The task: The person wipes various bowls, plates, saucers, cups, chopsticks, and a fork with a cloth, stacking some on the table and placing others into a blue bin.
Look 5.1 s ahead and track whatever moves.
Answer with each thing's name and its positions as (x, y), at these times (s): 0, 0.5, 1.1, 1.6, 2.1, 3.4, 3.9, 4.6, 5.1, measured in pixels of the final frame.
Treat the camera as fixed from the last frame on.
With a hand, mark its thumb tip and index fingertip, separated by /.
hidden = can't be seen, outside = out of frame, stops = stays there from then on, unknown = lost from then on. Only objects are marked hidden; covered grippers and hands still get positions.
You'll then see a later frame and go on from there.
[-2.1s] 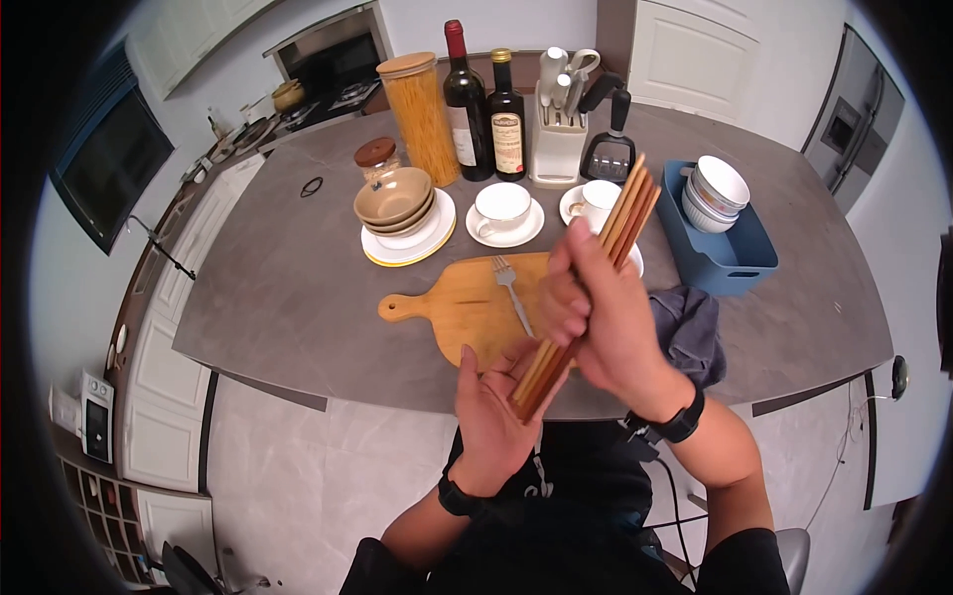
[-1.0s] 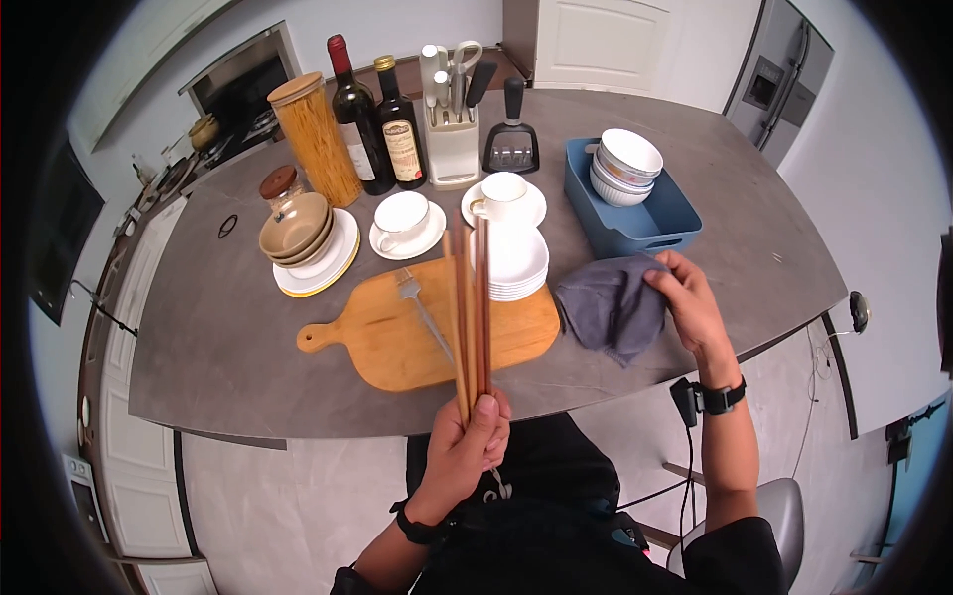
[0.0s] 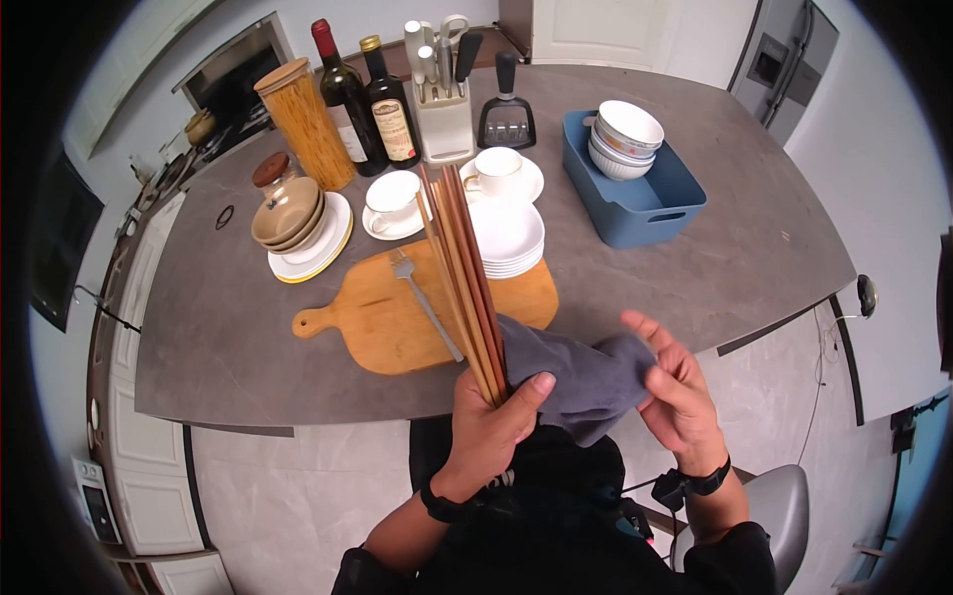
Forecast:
bundle of wooden chopsticks: (466, 289) (457, 269) (564, 288) (607, 318) (575, 329) (592, 323) (437, 425) (430, 400) (450, 367)
gray-purple cloth: (581, 379) (601, 370) (673, 324) (559, 352) (680, 262) (588, 368) (524, 474) (626, 304) (626, 304)
left hand: (546, 373)/(529, 382) (548, 372)/(499, 309) (541, 361)/(575, 369) (580, 393)/(584, 429) (565, 400)/(572, 434) (562, 434)/(556, 437) (420, 386)/(462, 417) (324, 340)/(386, 362) (392, 317)/(446, 350)
right hand: (650, 372)/(624, 316) (650, 398)/(654, 363) (733, 314)/(691, 283) (589, 374)/(572, 372) (755, 254)/(695, 220) (558, 373)/(543, 359) (502, 510)/(509, 510) (539, 409)/(541, 325) (503, 436)/(491, 382)

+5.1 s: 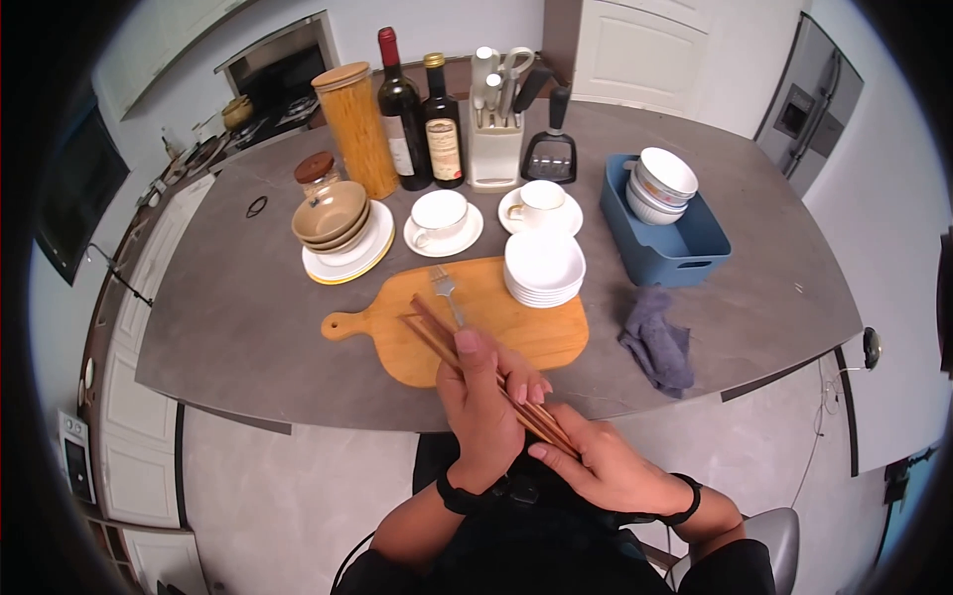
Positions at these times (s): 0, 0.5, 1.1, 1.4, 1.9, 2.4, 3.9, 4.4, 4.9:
bundle of wooden chopsticks: (497, 384) (663, 219) (657, 234) stops
gray-purple cloth: (657, 342) (657, 342) (657, 342) (657, 342) (655, 341) (641, 351) (694, 322) (589, 411) (579, 461)
metal fork: (456, 309) (456, 309) (456, 309) (452, 311) (462, 318) (526, 342) (579, 387) (589, 368) (410, 412)
left hand: (456, 330)/(498, 367) (515, 361)/(503, 309) (487, 352)/(452, 330) (468, 350)/(449, 343) (423, 362)/(418, 357) (467, 402)/(483, 407) (540, 463)/(545, 460) (498, 415)/(499, 395) (343, 417)/(362, 365)
right hand: (536, 454)/(529, 402) (685, 250)/(696, 250) (633, 206)/(661, 250) (646, 216)/(659, 251) (658, 312)/(673, 295) (686, 310)/(684, 314) (752, 297)/(708, 273) (574, 414)/(565, 399) (563, 463)/(574, 441)

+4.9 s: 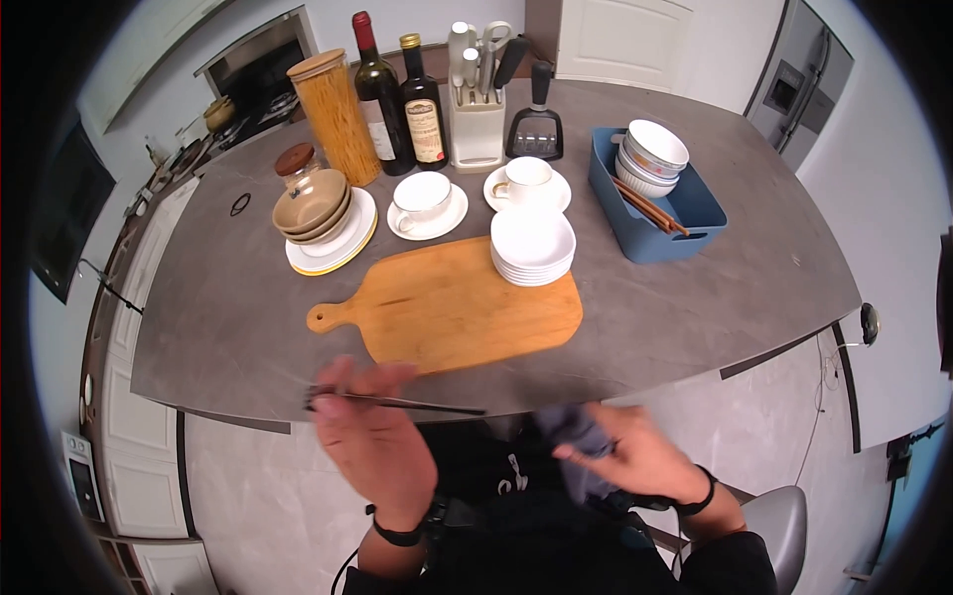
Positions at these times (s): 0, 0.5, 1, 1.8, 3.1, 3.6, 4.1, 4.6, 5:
gray-purple cloth: (579, 446) (631, 334) (631, 334) (631, 334) (631, 334) (631, 334) (644, 333) (585, 391) (601, 421)
metal fork: (395, 403) (447, 415) (667, 211) (643, 183) hidden hidden hidden hidden hidden
small white squarish dish: (532, 238) (532, 238) (532, 238) (532, 238) (522, 231) (460, 380) (485, 403) (511, 439) (500, 454)
left hand: (322, 411)/(341, 355) (409, 412)/(445, 369) (449, 379)/(442, 328) (414, 368)/(421, 357) (424, 368)/(430, 355) (420, 387)/(461, 353) (473, 410)/(478, 367) (497, 445)/(527, 379) (469, 440)/(533, 402)
right hand: (562, 450)/(573, 426) (569, 429)/(574, 358) (685, 227)/(685, 234) (636, 185)/(652, 209) (535, 282)/(513, 193) (612, 297)/(620, 259) (655, 327)/(636, 292) (611, 372)/(581, 335) (621, 441)/(609, 406)

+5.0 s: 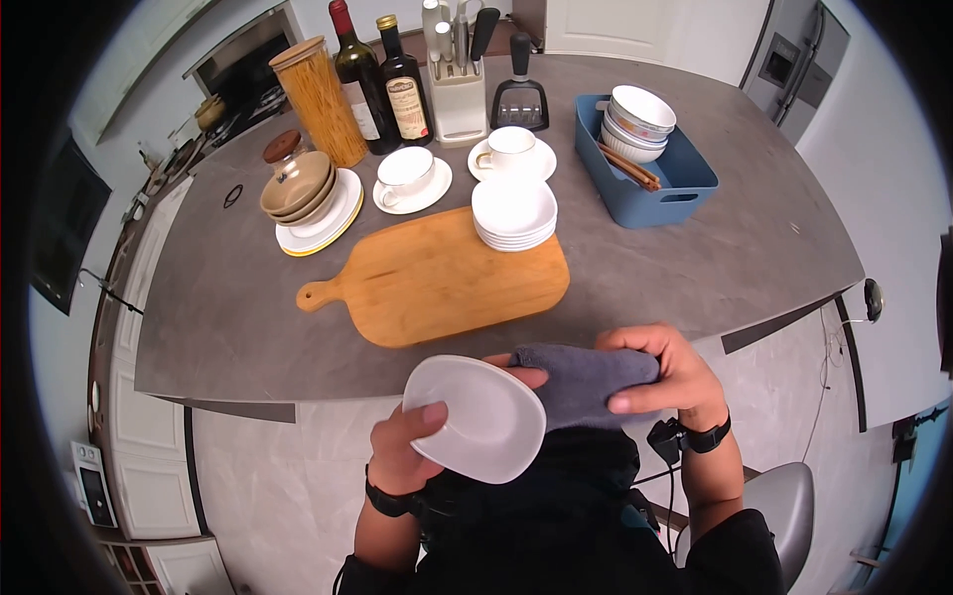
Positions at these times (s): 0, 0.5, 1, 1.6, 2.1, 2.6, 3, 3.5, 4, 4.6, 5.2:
gray-purple cloth: (585, 385) (620, 332) (529, 373) (568, 364) (578, 373) (573, 383) (588, 371) (569, 382) (618, 410) (619, 340) (595, 305)
small white squarish dish: (474, 418) (497, 363) (488, 347) (527, 386) (544, 418) (431, 277) stops
small white squarish dish: (514, 205) (514, 205) (514, 205) (514, 205) (514, 205) (514, 205) (514, 205) (514, 205) (514, 205) (516, 204) (521, 247)
left hand: (436, 400)/(513, 366) (423, 343)/(500, 325) (478, 373)/(485, 316) (504, 369)/(506, 316) (520, 387)/(529, 338) (409, 272)/(411, 256) (395, 278)/(381, 259) (557, 395)/(531, 362) (580, 381)/(569, 360) (517, 241)/(518, 226) (560, 297)/(555, 270)
right hand: (607, 407)/(594, 369) (637, 335)/(621, 315) (517, 440)/(510, 390) (603, 399)/(579, 336) (599, 357)/(549, 371) (633, 330)/(570, 327) (631, 347)/(583, 315) (590, 390)/(566, 346) (699, 438)/(649, 375) (676, 336)/(624, 310) (552, 362)/(587, 255)

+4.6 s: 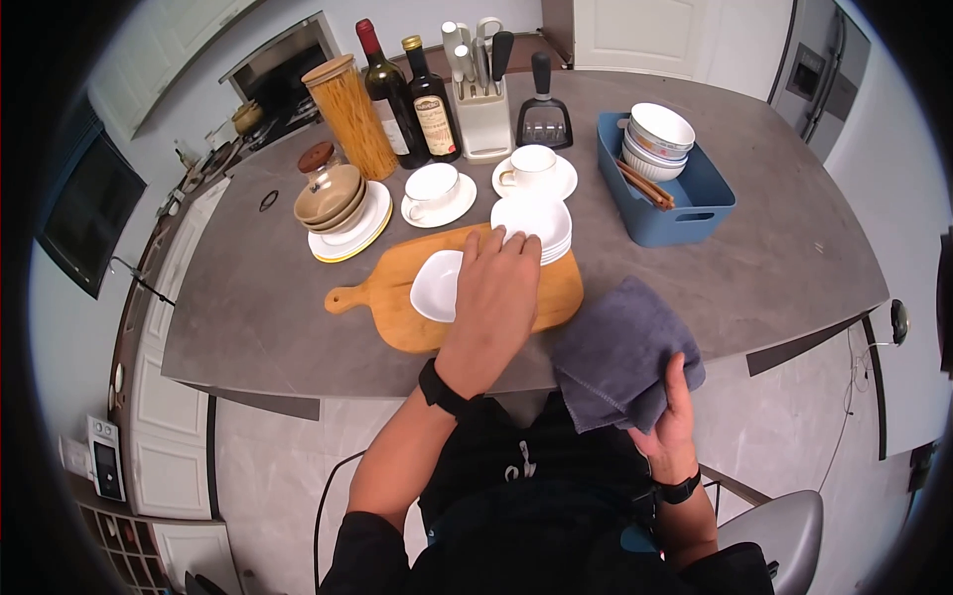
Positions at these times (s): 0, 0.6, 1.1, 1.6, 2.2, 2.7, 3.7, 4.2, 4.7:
gray-purple cloth: (625, 357) (588, 322) (562, 358) (583, 378) (532, 360) (599, 422) (625, 410) (613, 377) (658, 323)
small white squarish dish: (532, 222) (532, 263) (532, 308) (559, 358) (520, 399) (446, 314) (452, 283) stops
small white squarish dish: hidden (529, 229) (529, 229) (529, 229) (529, 229) (529, 229) (529, 229) (529, 229) (564, 242)
left hand: (529, 257)/(531, 243) (561, 313)/(557, 287) (524, 371)/(512, 354) (573, 408)/(506, 342) (473, 378)/(522, 344) (424, 311)/(434, 305) (439, 271)/(430, 268) (522, 257)/(525, 245) (547, 273)/(544, 257)
right hand: (680, 356)/(633, 328) (546, 373)/(583, 274) (572, 325)/(557, 294) (574, 343)/(556, 328) (516, 441)/(501, 364) (648, 372)/(589, 365) (663, 358)/(623, 357) (678, 350)/(630, 342) (679, 353)/(655, 308)

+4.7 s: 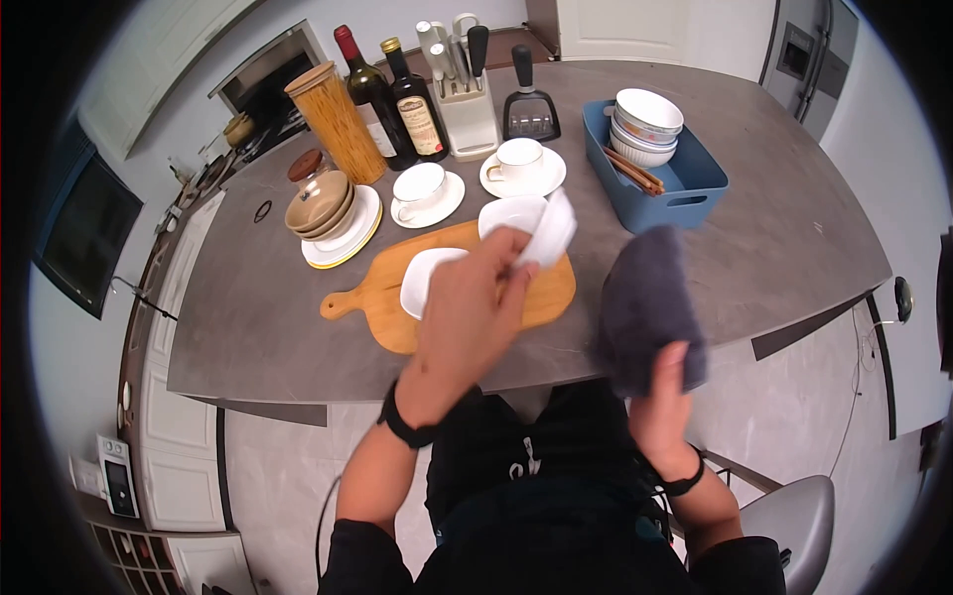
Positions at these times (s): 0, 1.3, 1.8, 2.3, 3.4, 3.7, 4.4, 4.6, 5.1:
gray-purple cloth: (651, 312) (582, 410) (522, 382) (582, 428) (606, 381) (644, 324) (558, 374) (574, 390) (591, 394)
small white squarish dish: (548, 234) (514, 371) (494, 360) (427, 270) (438, 283) stops
small white squarish dish: (511, 222) (511, 222) (511, 222) (511, 222) (515, 227) (543, 222) (546, 290) (539, 308) (513, 367)
left hand: (531, 266)/(528, 250) (480, 358)/(505, 338) (444, 360)/(493, 343) (404, 256)/(410, 252) (509, 263)/(517, 255) (527, 259)/(523, 237) (545, 351)/(558, 329) (548, 371)/(559, 345) (483, 361)/(510, 339)
right hand: (674, 342)/(648, 297) (551, 371)/(550, 368) (525, 445)/(489, 388) (617, 384)/(582, 387) (660, 344)/(623, 337) (683, 333)/(652, 304) (583, 331)/(544, 321) (569, 338)/(547, 323) (576, 357)/(575, 360)

